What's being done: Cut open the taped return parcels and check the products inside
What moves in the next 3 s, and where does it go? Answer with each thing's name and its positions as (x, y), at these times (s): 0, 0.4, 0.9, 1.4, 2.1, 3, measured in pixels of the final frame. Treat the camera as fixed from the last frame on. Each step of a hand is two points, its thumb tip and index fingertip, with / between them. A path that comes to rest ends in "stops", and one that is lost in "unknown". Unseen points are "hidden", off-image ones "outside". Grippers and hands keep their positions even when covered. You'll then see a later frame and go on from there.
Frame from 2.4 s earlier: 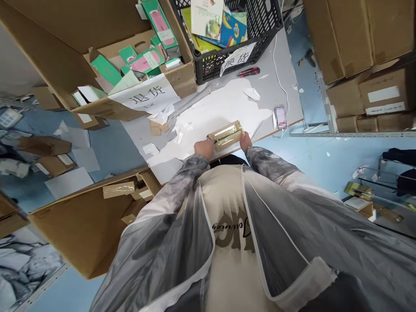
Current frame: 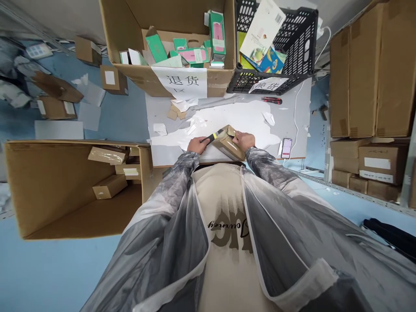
small taped brown cardboard parcel: (229, 144) (229, 141) (231, 144) (236, 146) (234, 140) (235, 137)
black and yellow utility knife: (211, 138) (215, 133) (210, 146) (213, 151) (214, 144) hidden
left hand: (209, 139)/(210, 143) (214, 134)/(215, 138) (211, 147)/(210, 148) (213, 152)/(213, 154) (216, 145)/(215, 143) unknown
right hand: (234, 137)/(236, 136) (230, 134)/(231, 132) (226, 139)/(226, 140) (230, 148)/(232, 151) (230, 150)/(231, 142) (231, 146)/(231, 136)

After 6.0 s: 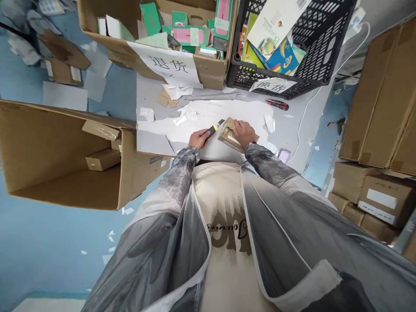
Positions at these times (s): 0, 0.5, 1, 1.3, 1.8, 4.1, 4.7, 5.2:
small taped brown cardboard parcel: (236, 136) (234, 139) (236, 145) (239, 146) (235, 148) (244, 139) (245, 136) (244, 135)
black and yellow utility knife: (212, 130) (210, 138) (208, 146) (209, 145) (210, 144) (195, 138) (194, 144) (194, 141)
right hand: (229, 131)/(233, 120) (231, 129)/(233, 123) (232, 131)/(237, 132) (231, 140)/(233, 141) (230, 157)/(231, 150) (237, 139)/(235, 146) (241, 141)/(258, 127) (244, 138)/(251, 135)

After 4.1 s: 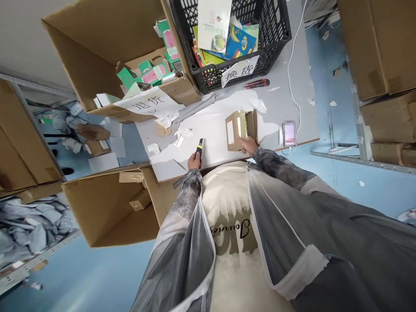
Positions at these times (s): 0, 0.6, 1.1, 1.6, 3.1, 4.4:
small taped brown cardboard parcel: (241, 130) (241, 127) (241, 126) (224, 148) (222, 146) (226, 144)
black and yellow utility knife: (199, 150) (201, 155) (199, 152) (206, 146) hidden (212, 169)
left hand: (200, 150)/(201, 152) (200, 157)/(202, 157) (199, 154)/(202, 154) (213, 145)/(210, 148) (216, 148)/(215, 140) (210, 172)/(214, 163)
right hand: (235, 133)/(236, 140) (239, 133)/(249, 113) (241, 129)/(247, 124) (234, 147)/(229, 151) (227, 129)/(228, 127) (231, 127)/(232, 127)

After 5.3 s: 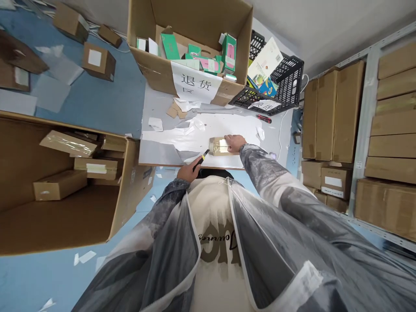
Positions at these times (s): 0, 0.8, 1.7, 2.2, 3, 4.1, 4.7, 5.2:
black and yellow utility knife: (201, 160) (206, 148) (211, 150) (208, 152) (205, 156) (203, 159) (206, 157) (206, 164)
left hand: (199, 166)/(198, 157) (204, 152)/(205, 143) (210, 156)/(211, 149) (206, 157)/(206, 149) (204, 160)/(207, 153) (203, 161)/(202, 153) (210, 163)/(202, 152) (210, 169)/(203, 161)
right hand: (230, 150)/(225, 140) (227, 149)/(225, 138) (225, 143)/(224, 140) (225, 149)/(221, 142) (228, 151)/(223, 148) (233, 138)/(231, 140) (219, 148)/(223, 151) (219, 149)/(220, 149)

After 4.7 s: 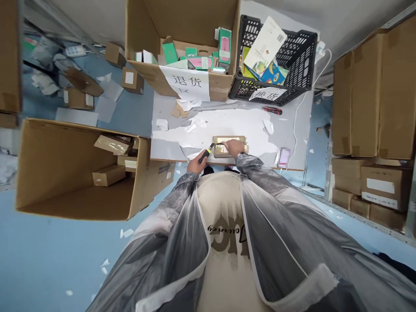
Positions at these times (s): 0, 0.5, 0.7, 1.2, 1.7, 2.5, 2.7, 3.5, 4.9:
black and yellow utility knife: (207, 153) (207, 160) (210, 160) (210, 153) (207, 151) (207, 149) (206, 151) (204, 150) (195, 145)
left hand: (209, 158)/(204, 148) (211, 164)/(205, 156) (212, 163)/(208, 156) (211, 155)/(211, 152) (209, 152)/(209, 150) (207, 150)/(208, 147) (208, 152)/(208, 149) (206, 150)/(205, 149) (195, 149)/(192, 146)
right hand: (220, 143)/(226, 146) (220, 144)/(223, 145) (221, 143)/(218, 138) (223, 148)/(220, 144) (222, 144)/(220, 141) (224, 146)/(223, 143) (223, 145)/(223, 146) (221, 146)/(218, 141) (229, 156)/(231, 161)

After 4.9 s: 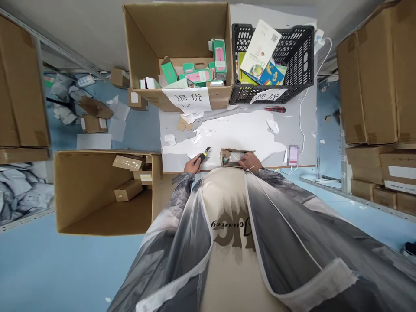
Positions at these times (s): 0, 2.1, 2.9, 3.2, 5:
small taped brown cardboard parcel: (237, 158) (228, 138) (227, 140) (228, 139) (222, 121)
green, pink and white product box: (234, 158) (235, 137) (235, 133) (227, 129) (258, 157)
left hand: (204, 158)/(201, 155) (230, 142)/(231, 135) (227, 141)/(227, 131) (222, 137)/(213, 125) (218, 126)/(217, 121)
right hand: (237, 161)/(240, 165) (241, 137)/(237, 142) (240, 138)/(239, 137) (241, 137)/(243, 133) (253, 160)/(257, 160)

